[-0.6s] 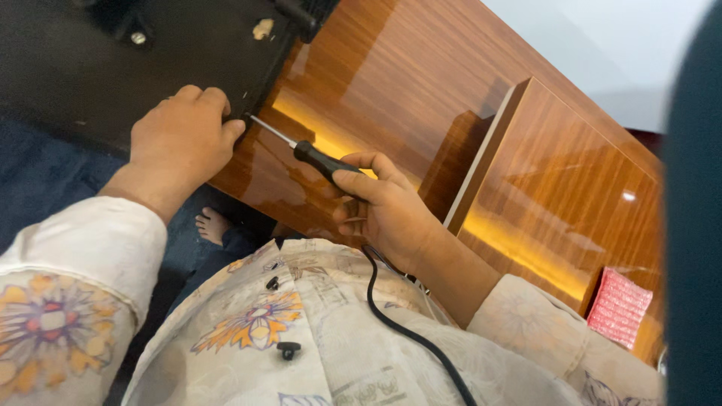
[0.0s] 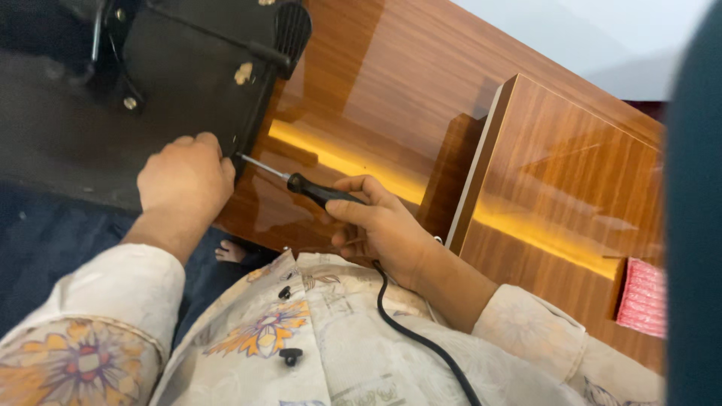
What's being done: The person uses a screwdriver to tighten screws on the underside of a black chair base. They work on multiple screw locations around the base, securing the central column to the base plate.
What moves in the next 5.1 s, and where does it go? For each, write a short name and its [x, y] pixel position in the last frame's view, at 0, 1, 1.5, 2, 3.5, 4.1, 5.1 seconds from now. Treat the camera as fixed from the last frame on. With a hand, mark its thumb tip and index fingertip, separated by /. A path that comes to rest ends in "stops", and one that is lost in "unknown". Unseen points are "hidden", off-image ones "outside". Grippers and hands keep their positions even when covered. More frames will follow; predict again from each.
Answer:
black-handled screwdriver: [305, 186] [298, 190] [305, 196] [281, 177] [249, 155] [302, 196] [299, 160]
left hand: [227, 163]/[208, 157] [233, 166]/[220, 166] [229, 168]/[220, 168] [225, 167]/[223, 167] [239, 170]/[212, 166] [248, 183]/[232, 180] [248, 184]/[230, 180]
right hand: [334, 204]/[335, 191] [325, 215]/[315, 193] [331, 219]/[326, 200] [287, 193]/[294, 160] [264, 181]/[261, 150] [333, 192]/[335, 207] [317, 159]/[337, 150]

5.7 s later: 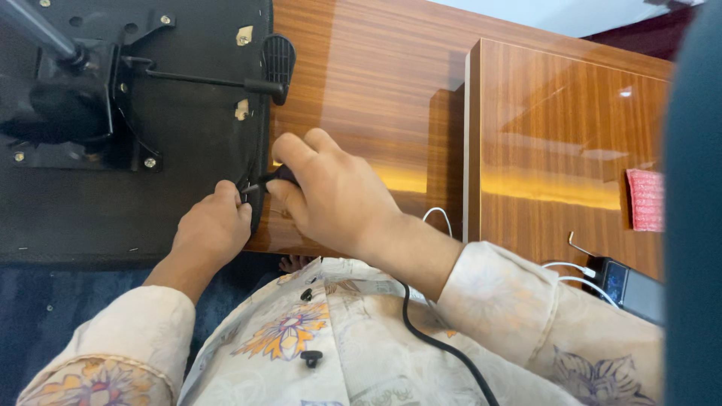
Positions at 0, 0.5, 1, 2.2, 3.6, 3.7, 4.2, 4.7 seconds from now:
black-handled screwdriver: [278, 176] [273, 175] [272, 175] [263, 168] [275, 158] [273, 158] [282, 165] [298, 183]
left hand: [246, 205]/[232, 204] [242, 207]/[228, 185] [243, 209]/[227, 184] [238, 222]/[219, 179] [241, 225]/[219, 183] [241, 225]/[220, 182] [247, 224]/[227, 182] [249, 224]/[231, 181]
right hand: [280, 191]/[282, 161] [281, 180]/[289, 157] [283, 176]/[290, 153] [276, 177]/[261, 147] [292, 154]/[298, 127] [292, 157]/[281, 124] [287, 154]/[306, 139] [309, 189]/[318, 168]

